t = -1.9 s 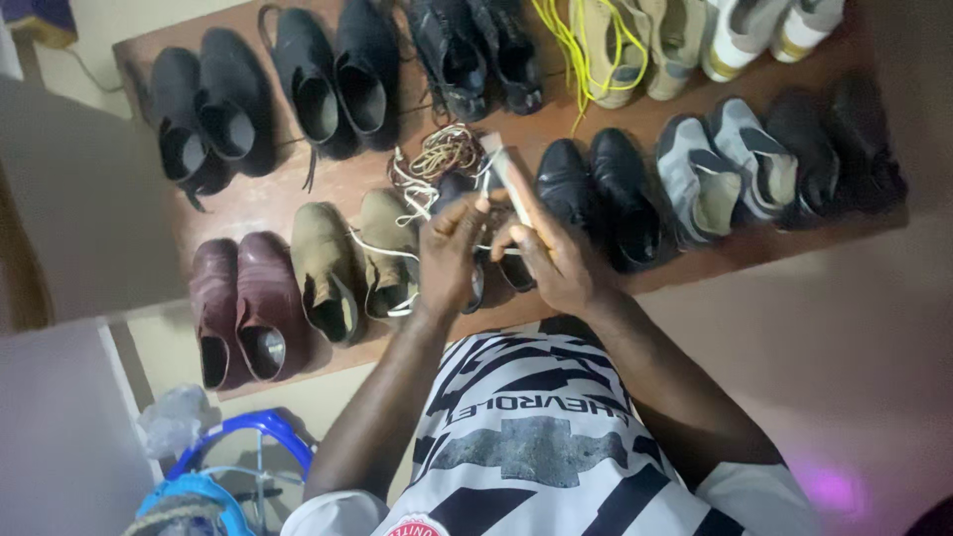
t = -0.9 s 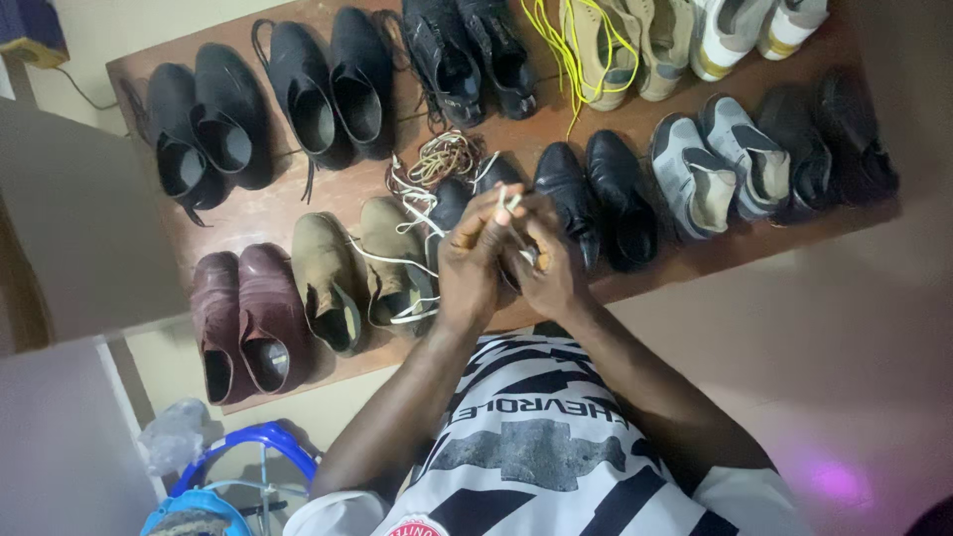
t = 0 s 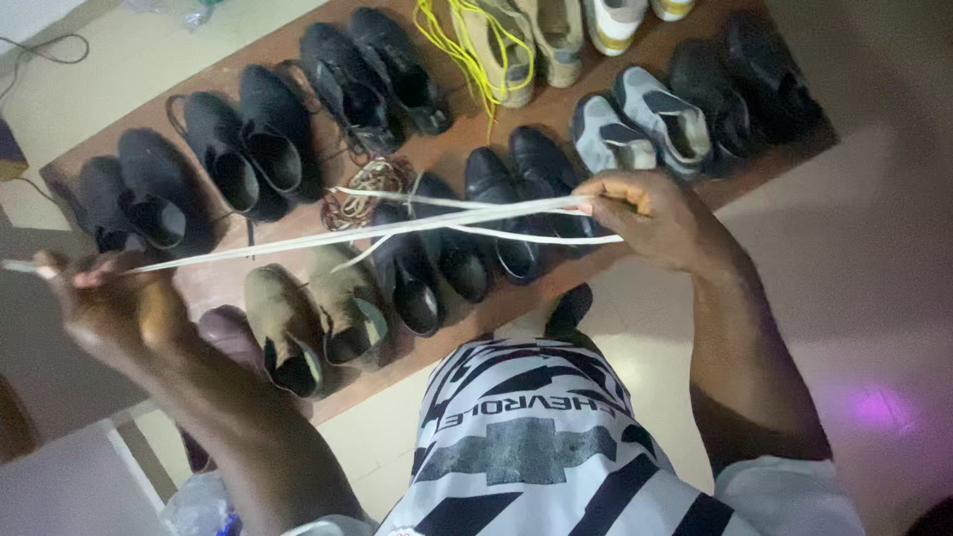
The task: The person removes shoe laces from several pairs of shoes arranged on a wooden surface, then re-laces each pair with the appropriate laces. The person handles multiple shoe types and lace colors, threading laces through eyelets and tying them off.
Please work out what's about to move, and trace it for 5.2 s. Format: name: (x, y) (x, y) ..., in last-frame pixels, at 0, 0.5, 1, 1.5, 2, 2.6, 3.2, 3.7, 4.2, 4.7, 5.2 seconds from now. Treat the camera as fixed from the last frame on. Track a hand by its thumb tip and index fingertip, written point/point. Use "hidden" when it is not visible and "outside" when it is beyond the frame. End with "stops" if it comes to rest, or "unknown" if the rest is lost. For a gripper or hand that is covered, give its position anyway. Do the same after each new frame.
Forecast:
white flat shoelaces: (402, 226) (560, 180) (740, 84) (775, 3) outside outside outside outside outside outside outside
left hand: (39, 274)/(57, 266) (186, 225)/(196, 213) (498, 197)/(506, 192) (599, 128)/(596, 128) outside outside outside outside outside outside outside
right hand: (586, 210)/(574, 205) outside/(925, 157) outside outside outside outside outside outside outside outside outside

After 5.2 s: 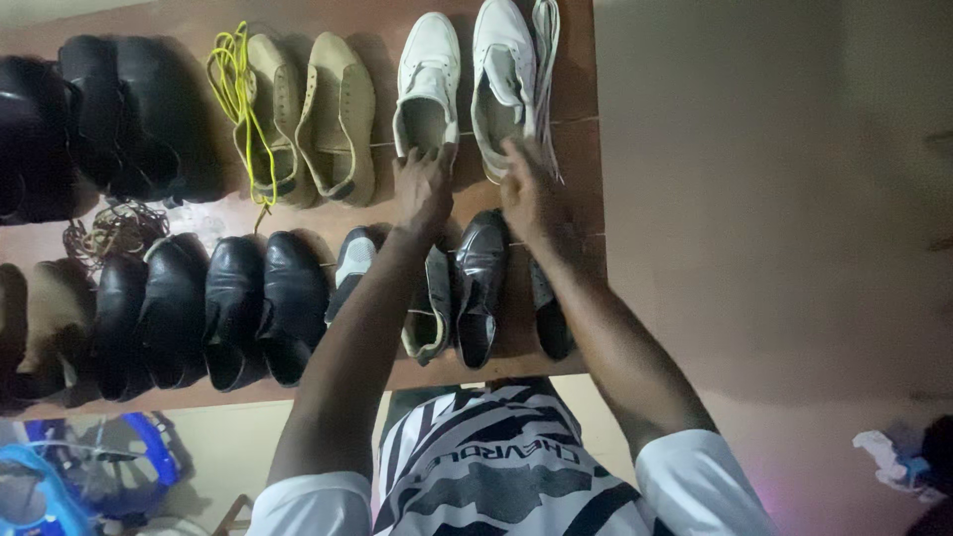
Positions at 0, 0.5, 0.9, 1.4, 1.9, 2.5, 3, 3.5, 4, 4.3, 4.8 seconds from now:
maroon shoelaces: (122, 234) (122, 234) (122, 234) (122, 234) (139, 246) (102, 249) (82, 388) (113, 346) (93, 341) (112, 327) (30, 364)
left hand: (443, 176)/(451, 142) (424, 267)/(408, 242) (228, 439)/(248, 410) outside/(72, 523) outside outside outside outside outside outside outside
right hand: (509, 168)/(512, 131) (472, 205)/(481, 166) (352, 333)/(343, 311) (125, 444)/(120, 435) (75, 330)/(72, 325) outside outside (4, 363)/(5, 360) (71, 292)/(78, 290) (69, 249)/(80, 245) outside

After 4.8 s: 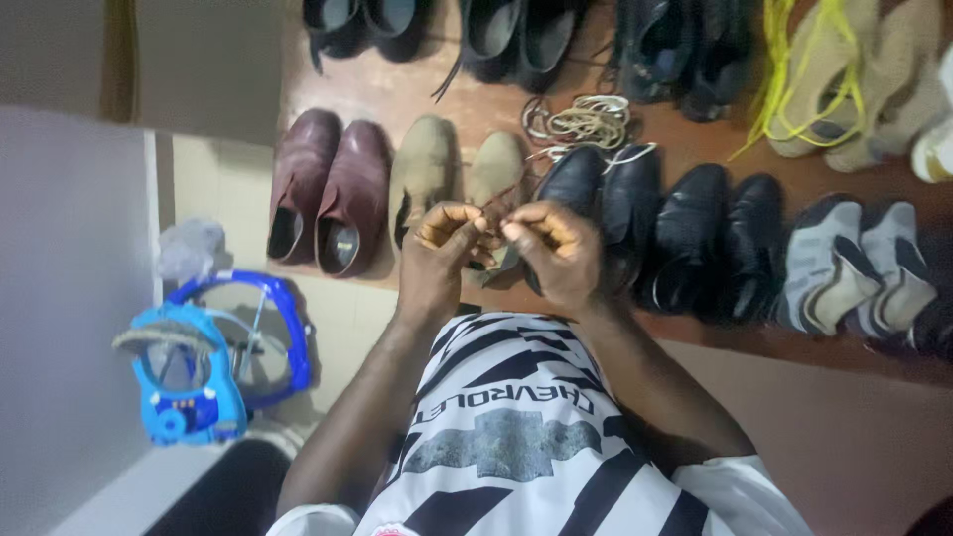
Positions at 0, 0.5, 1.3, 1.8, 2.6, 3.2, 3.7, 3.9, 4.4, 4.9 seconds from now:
maroon shoelaces: (496, 208) (494, 223) (486, 235) (447, 234) (420, 206) (357, 294) (319, 209) (286, 199) (299, 199) (285, 192)
left hand: (476, 222)/(482, 219) (481, 243)/(488, 233) (496, 259)/(508, 244) (410, 264)/(420, 254) (238, 291)/(244, 273) (374, 329)/(342, 260) (274, 288)/(290, 278) (239, 276)/(245, 263) (272, 255)/(280, 244) (264, 253)/(268, 246)
right hand: (513, 232)/(512, 226) (505, 251)/(506, 235) (500, 263)/(491, 259) (540, 272)/(525, 261) (596, 216)/(567, 244) (302, 334)/(324, 330) (258, 149)/(266, 164) (259, 141)/(262, 148) (261, 135)/(265, 136) (264, 133)/(272, 123)

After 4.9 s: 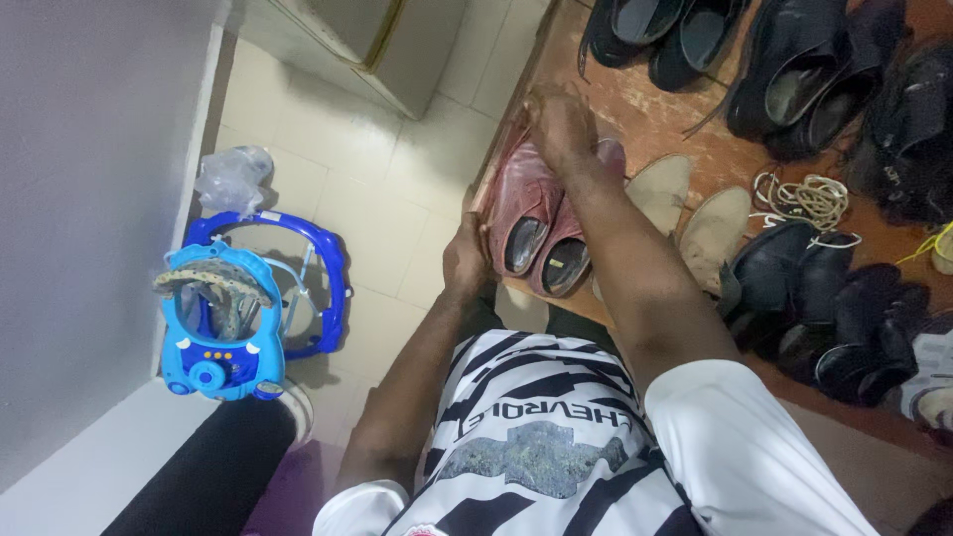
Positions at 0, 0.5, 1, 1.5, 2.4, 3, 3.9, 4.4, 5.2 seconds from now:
maroon shoelaces: (499, 164) (495, 163) (498, 184) stops
tan shoelaces: (807, 199) (807, 199) (807, 199) (807, 199) (825, 197) (899, 291) (761, 289) (790, 272) (901, 360)
left hand: (484, 227)/(482, 219) (487, 253)/(481, 212) (478, 229)/(478, 204) (539, 243)/(532, 210) (732, 309)/(734, 289) (834, 333)/(834, 305) (800, 422)/(818, 399) (774, 401)/(777, 382) (829, 328)/(817, 323)
right hand: (529, 105)/(536, 95) (539, 108)/(532, 98) (564, 112)/(570, 87) (691, 243)/(683, 233) (840, 206)/(864, 181) (840, 306)/(833, 294) (810, 237)/(792, 230) (855, 218)/(867, 218) outside

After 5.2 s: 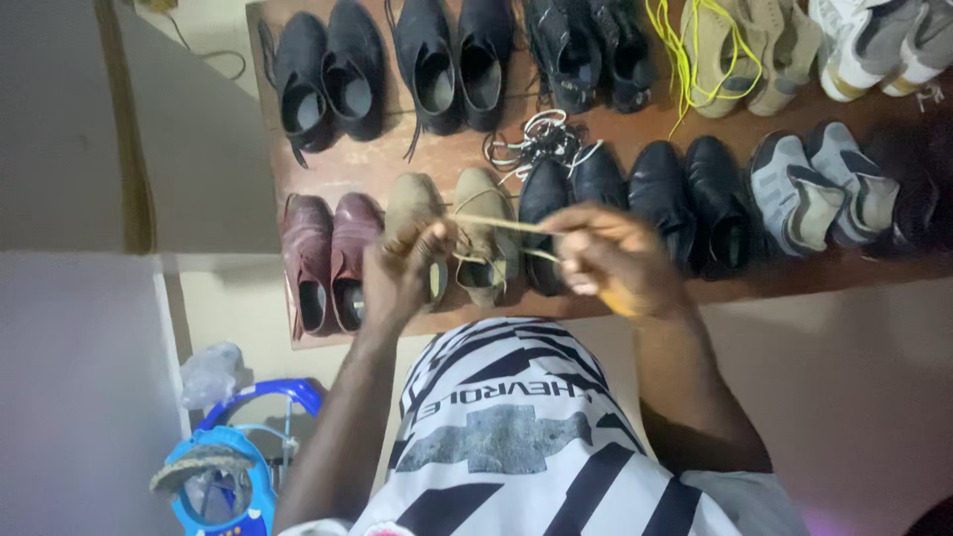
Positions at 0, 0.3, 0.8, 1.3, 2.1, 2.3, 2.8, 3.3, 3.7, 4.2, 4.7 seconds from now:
tan shoelaces: (499, 225) (551, 205) (477, 259) (447, 239) (380, 244) (407, 243) (386, 241) (418, 204) (464, 200) (406, 227) (465, 224)
left hand: (442, 231)/(449, 232) (427, 226)/(436, 230) (451, 262)/(460, 235) (444, 270)/(461, 242) (167, 258)/(184, 237) (186, 273)/(198, 257) (368, 284)/(365, 204) (395, 274)/(417, 284) (454, 300)/(468, 298) (418, 290)/(422, 282) (450, 303)/(463, 308)
right hand: (583, 239)/(556, 229) (815, 246)/(812, 210) (506, 255)/(494, 250) (461, 273)/(452, 268) (529, 246)/(515, 256) (569, 221)/(564, 249) (387, 257)/(388, 258) (417, 132)/(415, 150) (457, 112)/(456, 124) (422, 177)/(424, 174) (477, 127)/(472, 136)

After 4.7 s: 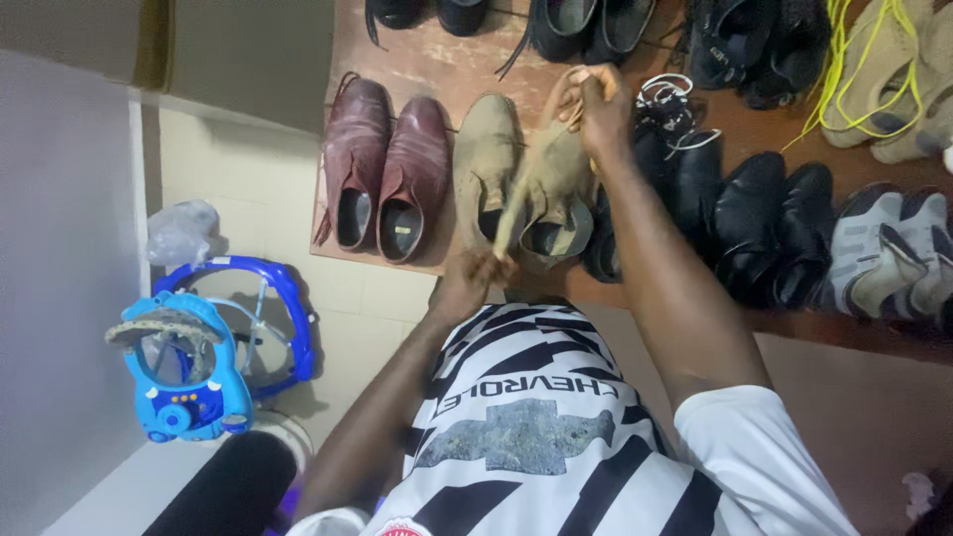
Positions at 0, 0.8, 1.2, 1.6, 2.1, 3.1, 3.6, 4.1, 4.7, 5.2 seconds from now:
thin black shoelace: (667, 110) (667, 110) (667, 110) (667, 110) (667, 110) (703, 106) (822, 142) (894, 219) (864, 168) (695, 190)
left hand: (495, 254)/(505, 262) (510, 268)/(510, 251) (494, 256)/(494, 239) (492, 263)/(494, 249) (533, 263)/(532, 247) (581, 253)/(579, 243) (689, 237)/(689, 213) (664, 206)/(668, 201) (577, 196)/(587, 194) (526, 212)/(539, 243)
right hand: (583, 67)/(572, 75) (545, 83)/(544, 86) (551, 88)/(570, 59) (527, 219)/(538, 199) (581, 217)/(588, 199) (698, 104)/(709, 101) (801, 129)/(806, 122) outside outside (754, 159)/(737, 166)

